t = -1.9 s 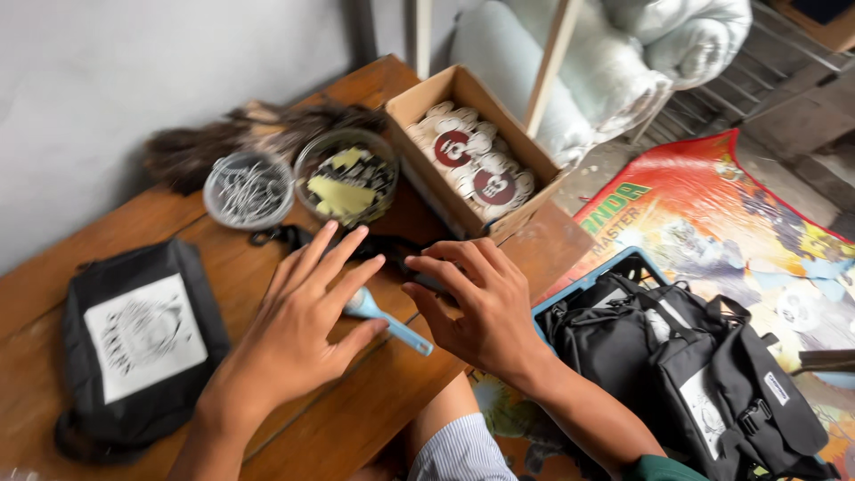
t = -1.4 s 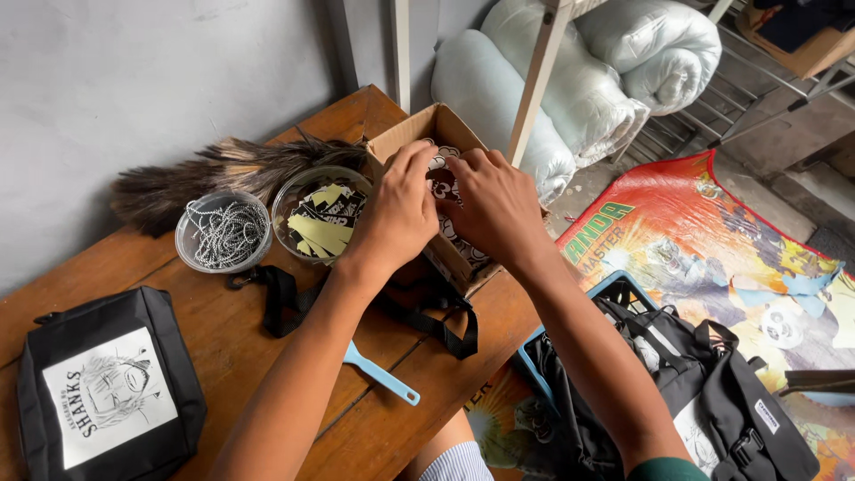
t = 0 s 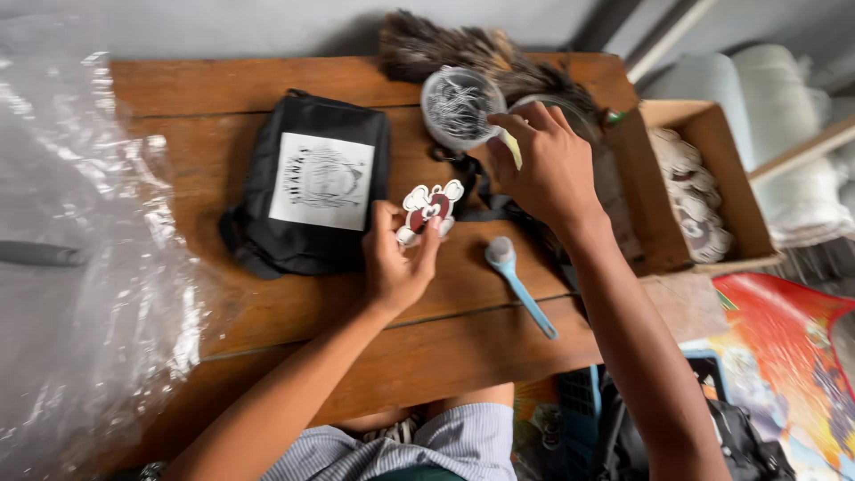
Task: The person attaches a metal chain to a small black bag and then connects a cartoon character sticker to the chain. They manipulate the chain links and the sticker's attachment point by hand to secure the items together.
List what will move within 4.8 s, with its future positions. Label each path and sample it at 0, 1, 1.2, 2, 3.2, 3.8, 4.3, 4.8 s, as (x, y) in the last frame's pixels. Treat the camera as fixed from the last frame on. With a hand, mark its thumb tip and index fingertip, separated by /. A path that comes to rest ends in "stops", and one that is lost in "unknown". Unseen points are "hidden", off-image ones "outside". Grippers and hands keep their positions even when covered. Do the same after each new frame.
maroon and white cartoon character sticker: (429, 212) (426, 205) (426, 206) (324, 191) (347, 193) stops
thin metal chain: hidden (495, 61) (523, 20) (340, 174) (362, 180) stops
left hand: (436, 222)/(415, 225) (433, 213)/(420, 190) (429, 212)/(422, 191) (329, 188)/(332, 176) (351, 196)/(353, 183) stops
right hand: (494, 142)/(490, 118) (487, 59)/(479, 47) (525, 17)/outside (350, 179)/(347, 177) (368, 185)/(374, 187) stops

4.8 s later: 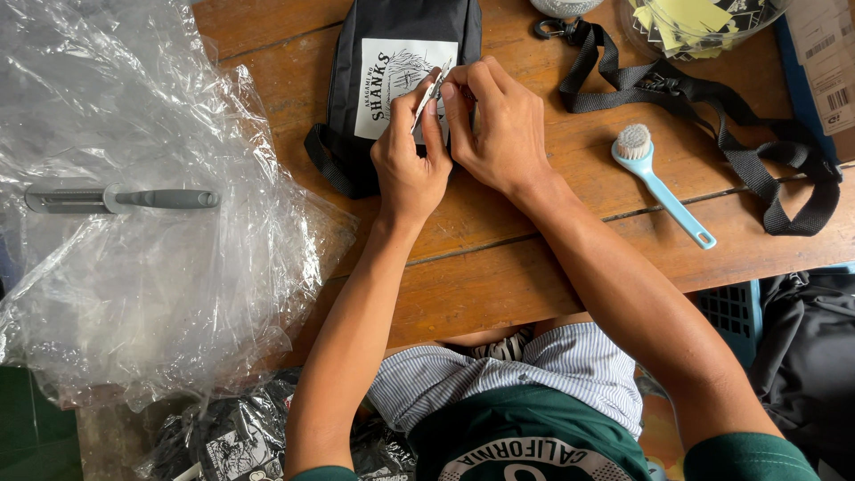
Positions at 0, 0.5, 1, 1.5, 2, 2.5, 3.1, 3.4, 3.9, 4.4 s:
maroon and white cartoon character sticker: (425, 100) (426, 99) (426, 101) (429, 98) (428, 98) (427, 98) (429, 96) (418, 85) (385, 75) (383, 74)
left hand: (430, 106)/(432, 84) (428, 105)/(429, 82) (428, 105)/(430, 82) (430, 104)/(435, 81) (432, 106)/(434, 83) (430, 106)/(429, 83) (422, 106)/(434, 76) (403, 101)/(417, 72) (376, 102)/(386, 68) (370, 99)/(388, 66)
right hand: (451, 87)/(454, 88) (451, 85)/(451, 86) (453, 87)/(450, 93) (458, 81)/(461, 87) (456, 80)/(463, 86) (444, 81)/(451, 83) (438, 87)/(442, 63) (453, 76)/(448, 75) (459, 74)/(457, 78) (457, 89)/(457, 88)

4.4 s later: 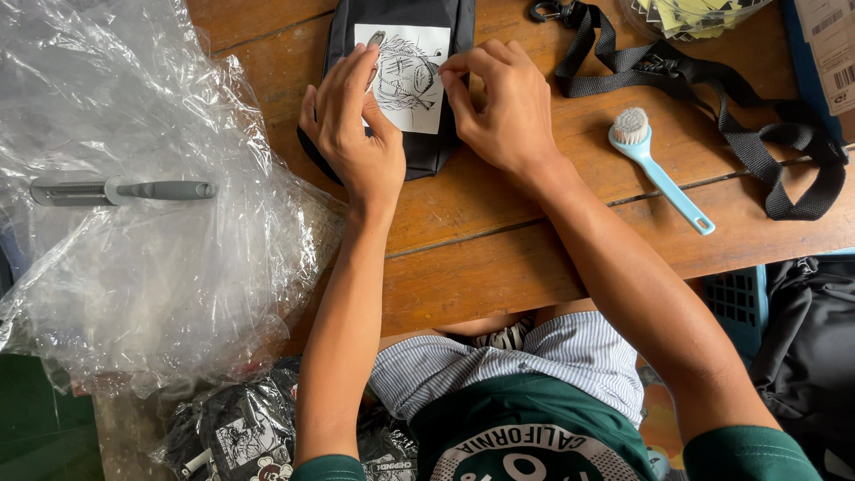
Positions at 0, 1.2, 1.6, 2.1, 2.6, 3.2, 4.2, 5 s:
maroon and white cartoon character sticker: (373, 61) (411, 76) (428, 73) (379, 64) (378, 66) (398, 69) (379, 66) hidden
thin metal chain: (425, 64) (419, 103) (415, 117) (418, 97) (416, 115) (414, 110) (409, 108) (440, 109)
left hand: (361, 87)/(377, 54) (385, 92)/(417, 66) (394, 97)/(432, 74) (359, 88)/(386, 58) (360, 90)/(384, 56) (375, 89)/(403, 62) (366, 89)/(377, 54) (415, 119)/(442, 89)
right hand: (448, 76)/(448, 75) (414, 121)/(417, 96) (413, 119)/(424, 119) (418, 110)/(425, 127) (418, 121)/(419, 127) (413, 123)/(422, 70) (414, 135)/(414, 139) (447, 114)/(445, 138)

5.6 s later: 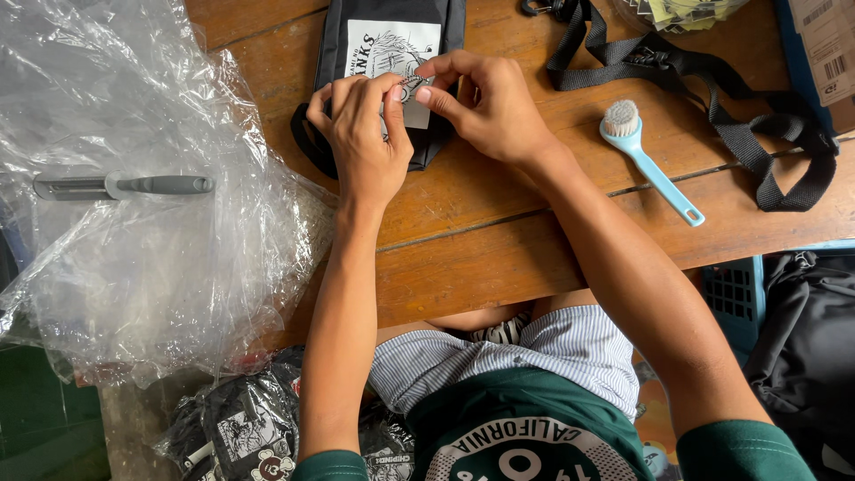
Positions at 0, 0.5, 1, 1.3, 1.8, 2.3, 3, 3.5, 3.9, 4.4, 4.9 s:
small black bag with white Shanks patch: (387, 71) (387, 71) (387, 71) (387, 71) (387, 71) (387, 71) (388, 70) (355, 22) outside (430, 50) (411, 81)
thin metal chain: (413, 86) (415, 80) (414, 82) (413, 80) (411, 79) (422, 70) (468, 26) (461, 33) (446, 66) (433, 88) (419, 105)
left hand: (395, 91)/(403, 84) (397, 91)/(406, 88) (391, 92)/(402, 95) (391, 91)/(401, 99) (393, 90)/(402, 98) (399, 95)/(416, 101) (334, 89)/(294, 82) (312, 69)/(294, 74) (338, 86)/(347, 89) (380, 107)/(356, 102) (326, 160)/(283, 137)
right hand: (419, 93)/(418, 75) (421, 79)/(421, 76) (427, 73)/(425, 72) (429, 71)/(427, 71) (417, 78)/(411, 79) (428, 69)/(418, 67) (467, 34)/(463, 42) (470, 31)/(459, 35) (453, 45)/(437, 57) (433, 68)/(438, 92) (419, 89)/(422, 112)

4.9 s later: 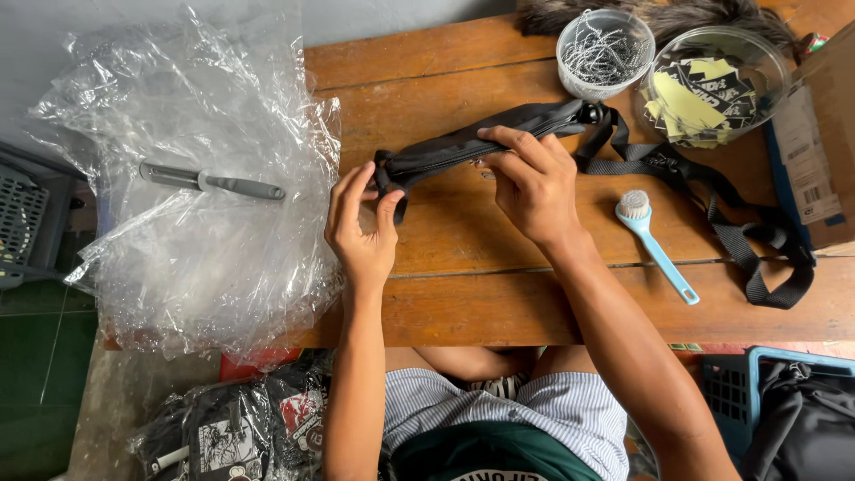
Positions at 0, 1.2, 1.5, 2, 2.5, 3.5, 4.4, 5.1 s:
small black bag with white Shanks patch: (474, 144) (413, 191) (422, 185) (419, 184) (417, 181) (422, 180) (414, 179) (412, 178)
maroon and white cartoon character sticker: hidden (540, 241) (530, 223) stops
thin metal chain: (480, 162) (485, 175) (498, 169) (497, 163) (498, 166) (503, 164) (493, 154) (492, 152)
left hand: (394, 190)/(368, 166) (487, 138)/(486, 140) (499, 162)/(496, 157) (475, 165)/(486, 162) (486, 167)/(497, 156) (496, 161)/(500, 156) (489, 152)/(494, 153) (484, 152)/(491, 150)
right hand: (483, 150)/(480, 167) (485, 181)/(481, 183) (503, 179)/(502, 173) (513, 170)/(513, 168) (504, 172)/(505, 167) (511, 171)/(509, 165) (501, 159)/(502, 157) (499, 157)/(500, 153)

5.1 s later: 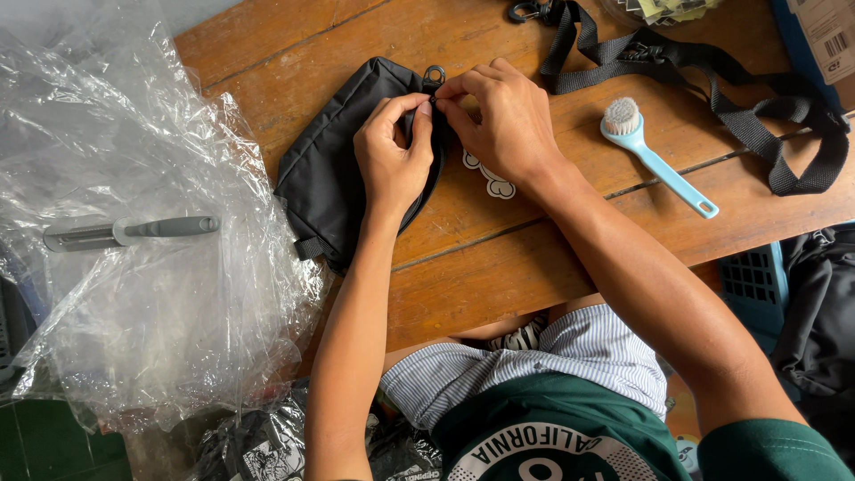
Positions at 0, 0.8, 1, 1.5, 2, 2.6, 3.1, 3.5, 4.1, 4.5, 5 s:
thin metal chain: (433, 102) (432, 103) (433, 102) (436, 105) (434, 107) (440, 112) (430, 109) (426, 113) stops
left hand: (423, 105)/(430, 100) (423, 106)/(430, 100) (423, 106)/(430, 99) (428, 110)/(437, 103) (426, 111)/(431, 108) (432, 115)/(434, 121) (422, 110)/(433, 113) (423, 115)/(432, 110) (413, 116)/(416, 122) (406, 115)/(412, 119) (414, 117)/(425, 112)
right hand: (443, 104)/(443, 98) (443, 109)/(441, 105) (445, 105)/(445, 102) (449, 108)/(443, 105) (443, 104)/(439, 84) (450, 107)/(448, 101) (452, 105)/(440, 106) (450, 98)/(435, 115) (435, 106)/(434, 116) (425, 115)/(428, 106) (424, 116)/(428, 99)

